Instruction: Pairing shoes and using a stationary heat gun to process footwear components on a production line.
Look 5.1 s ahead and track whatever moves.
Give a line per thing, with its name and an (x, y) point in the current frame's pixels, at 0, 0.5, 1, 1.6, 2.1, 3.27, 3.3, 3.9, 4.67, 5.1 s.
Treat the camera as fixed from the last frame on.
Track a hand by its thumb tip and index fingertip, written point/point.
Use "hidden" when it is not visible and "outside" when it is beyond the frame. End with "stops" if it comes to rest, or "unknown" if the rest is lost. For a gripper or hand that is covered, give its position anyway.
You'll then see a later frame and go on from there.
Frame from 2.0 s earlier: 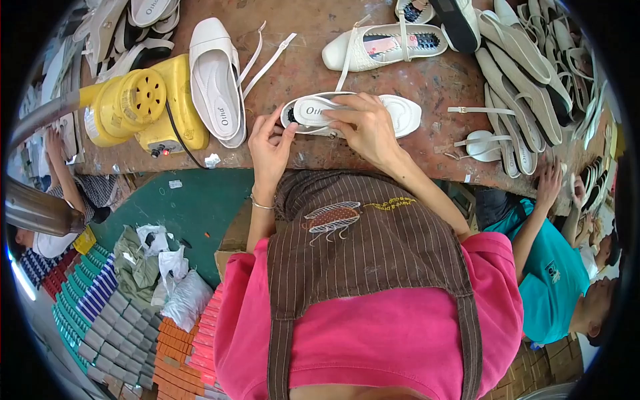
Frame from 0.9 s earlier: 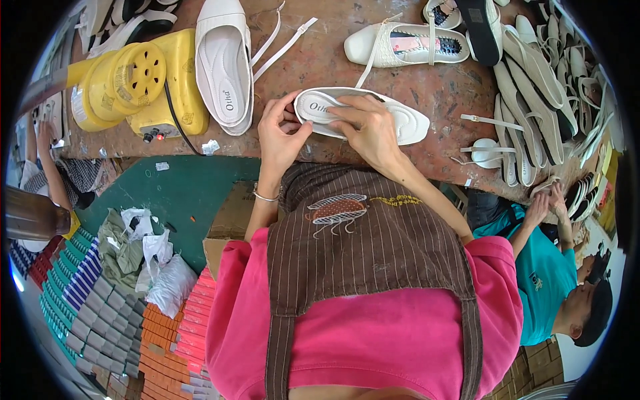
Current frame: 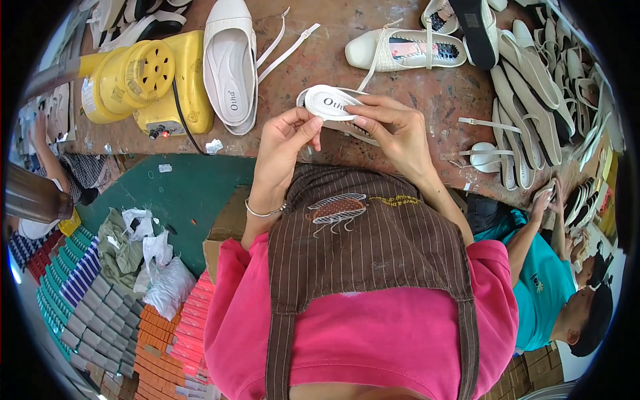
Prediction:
white Otha insole: (358, 110) (364, 115) (416, 125) (397, 118) (359, 117) (356, 119) (356, 116) (400, 125) (395, 131) (394, 129)
cream strapped flat shoe: (358, 118) (358, 118) (358, 118) (358, 118) (364, 116) (364, 120) (364, 118) (397, 116) (405, 117) (408, 118)
left hand: (318, 121)/(321, 121) (314, 129)/(326, 126) (225, 146)/(226, 159) (268, 161)/(258, 151) (313, 113)/(301, 95) (304, 93)/(299, 98) (304, 92)/(299, 98) (366, 147)/(351, 158) (385, 98)/(380, 92) (383, 114)/(371, 97)
right hand: (359, 121)/(353, 107) (369, 126)/(363, 117) (430, 99)/(413, 96) (384, 128)/(379, 115) (341, 125)/(338, 114) (355, 138)/(344, 123) (359, 138)/(349, 123) (405, 100)/(425, 72) (388, 148)/(387, 120) (402, 116)/(403, 95)

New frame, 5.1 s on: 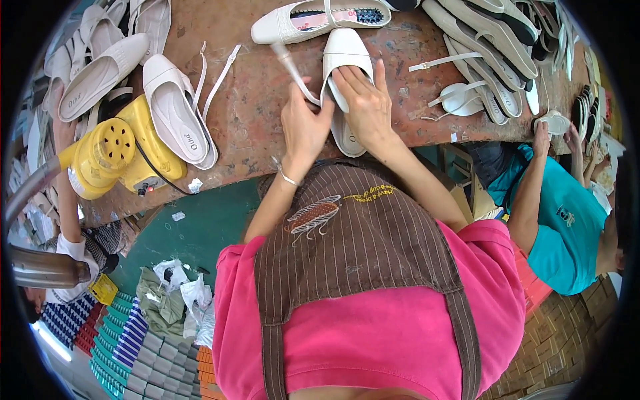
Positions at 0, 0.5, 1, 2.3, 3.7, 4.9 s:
cream strapped flat shoe: (347, 92) (345, 90) (350, 88) (349, 85) (350, 97) (293, 93)
cream strapped flat shoe: hidden hidden hidden hidden (426, 29) (265, 105)
left hand: (328, 98)/(311, 87) (366, 166)/(356, 135) (370, 164)/(365, 131) (366, 168)/(363, 131) (356, 138)/(321, 106) (287, 123)/(273, 103)
right hand: (348, 92)/(338, 71) (340, 98)/(337, 76) (343, 98)/(348, 69) (339, 75)/(344, 64) (387, 103)/(373, 83) (324, 122)/(326, 115)

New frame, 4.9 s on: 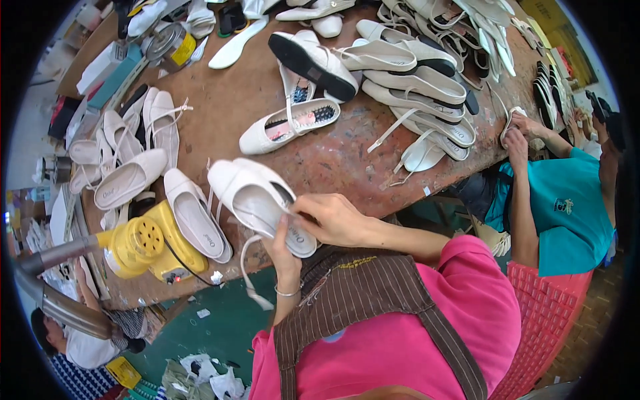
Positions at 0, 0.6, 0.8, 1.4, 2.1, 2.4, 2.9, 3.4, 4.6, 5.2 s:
cream strapped flat shoe: (280, 195) (276, 197) (280, 187) (264, 183) (247, 179) (251, 186) (214, 195) hidden hidden hidden
cream strapped flat shoe: (260, 208) (254, 209) (261, 198) (232, 185) (236, 188) (236, 196) hidden hidden hidden (222, 194)
cream strapped flat shoe: (378, 56) (366, 69) (337, 21) (266, 186) (221, 182) (224, 195) (235, 193) (218, 199) (218, 199) (236, 186)
cream flat shoe without insole: hidden hidden hidden hidden (429, 25) (364, 23) (293, 147) (303, 182) (342, 177) (259, 66)
left hand: (281, 219)/(269, 205) (248, 223)/(261, 207) (252, 215)/(264, 197) (266, 218)/(267, 199) (214, 207)/(219, 198) (223, 217)/(225, 209) (220, 234)/(216, 221) (312, 198)/(242, 182) (331, 204)/(270, 184) (247, 205)/(231, 201)
right hand: (303, 214)/(303, 208) (388, 61)/(388, 60) (369, 70)/(375, 70) (304, 200)/(307, 192) (444, 14)/(443, 18) (392, 40)/(376, 33) (332, 169)/(321, 145) (322, 198)/(319, 185) (332, 183)/(331, 168) (291, 117)/(293, 114)

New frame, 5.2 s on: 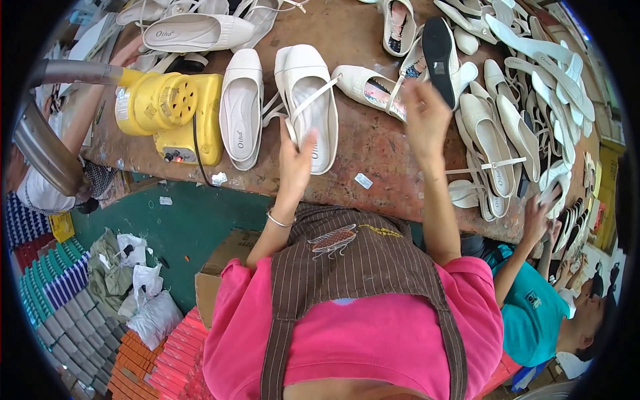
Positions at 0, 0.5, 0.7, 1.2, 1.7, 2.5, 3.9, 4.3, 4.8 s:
cream strapped flat shoe: hidden hidden hidden hidden (265, 111) (223, 178) (117, 178) (118, 185) (121, 197)
cream strapped flat shoe: (288, 105) (287, 103) (287, 103) (294, 105) (265, 157) (210, 213) (125, 189) (128, 200) (131, 216)
cream strapped flat shoe: (308, 107) (316, 85) (309, 77) (320, 92) (263, 199) (224, 237) (132, 203) (141, 219) (151, 234)
left hand: (308, 131)/(287, 117) (278, 118)/(286, 106) (253, 138)/(245, 131) (235, 159)/(229, 144) (207, 207)/(227, 167) (189, 237)/(190, 208) (103, 234)/(102, 215) (111, 255)/(107, 234) (122, 270)/(115, 252)
right hand: (408, 90)/(408, 88) (343, 106)/(344, 104) (334, 105)/(337, 106) (338, 120)/(340, 108) (303, 168)/(298, 153) (237, 204)/(227, 197) (318, 127)/(312, 125) stops

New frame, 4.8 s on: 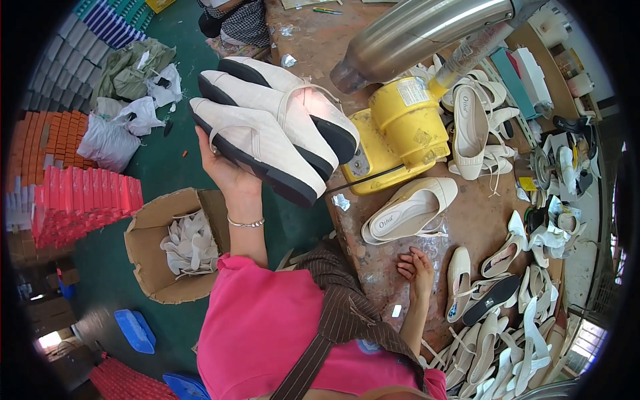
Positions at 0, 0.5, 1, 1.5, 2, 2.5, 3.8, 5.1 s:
cream strapped flat shoe: (298, 102) (305, 154) (533, 187) hidden hidden hidden hidden hidden
cream strapped flat shoe: (272, 118) (274, 164) (522, 177) hidden hidden hidden hidden hidden
cream strapped flat shoe: (258, 152) (250, 185) (496, 172) (463, 66) (463, 66) hidden hidden hidden
nested pair of cream flat shoes: (464, 352) (464, 352) (464, 352) (464, 352) (464, 352) (471, 356) (459, 337) (393, 236)
cream strapped flat shoe: hidden hidden hidden hidden hidden hidden (470, 374) (452, 329)
left hand: (199, 130)/(216, 109) (214, 153)/(235, 133) (521, 120)/(517, 116) (484, 185)/(511, 174) (461, 112)/(474, 92) (442, 64)/(437, 55) (424, 337)/(426, 323) (396, 269)/(400, 249)
right hand: (417, 255)/(412, 249) (416, 255)/(412, 249) (409, 254)/(405, 247) (404, 254)/(400, 247) (403, 259)/(402, 252) (475, 364)/(496, 364) (448, 374)/(457, 371) (435, 341)/(439, 341)

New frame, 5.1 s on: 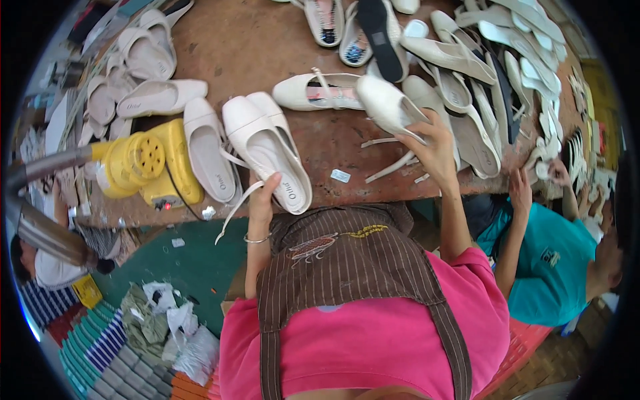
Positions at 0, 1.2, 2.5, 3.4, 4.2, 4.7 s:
nested pair of cream flat shoes: (266, 152) (279, 142) (278, 145) (297, 163) (216, 220) (175, 269)
cream strapped flat shoe: (393, 110) (340, 145) (320, 139) (340, 158) (236, 203) (164, 250)
left hand: (277, 175)/(269, 157) (333, 187)/(259, 146) (302, 177)/(264, 137) (276, 202)/(285, 161) (195, 262)/(197, 224) (165, 302)/(155, 278)
right hand: (403, 138)/(406, 132) (323, 192)/(333, 145) (308, 164)/(306, 139) (345, 104)/(317, 116) (304, 66)/(261, 62) (302, 128)/(290, 126)

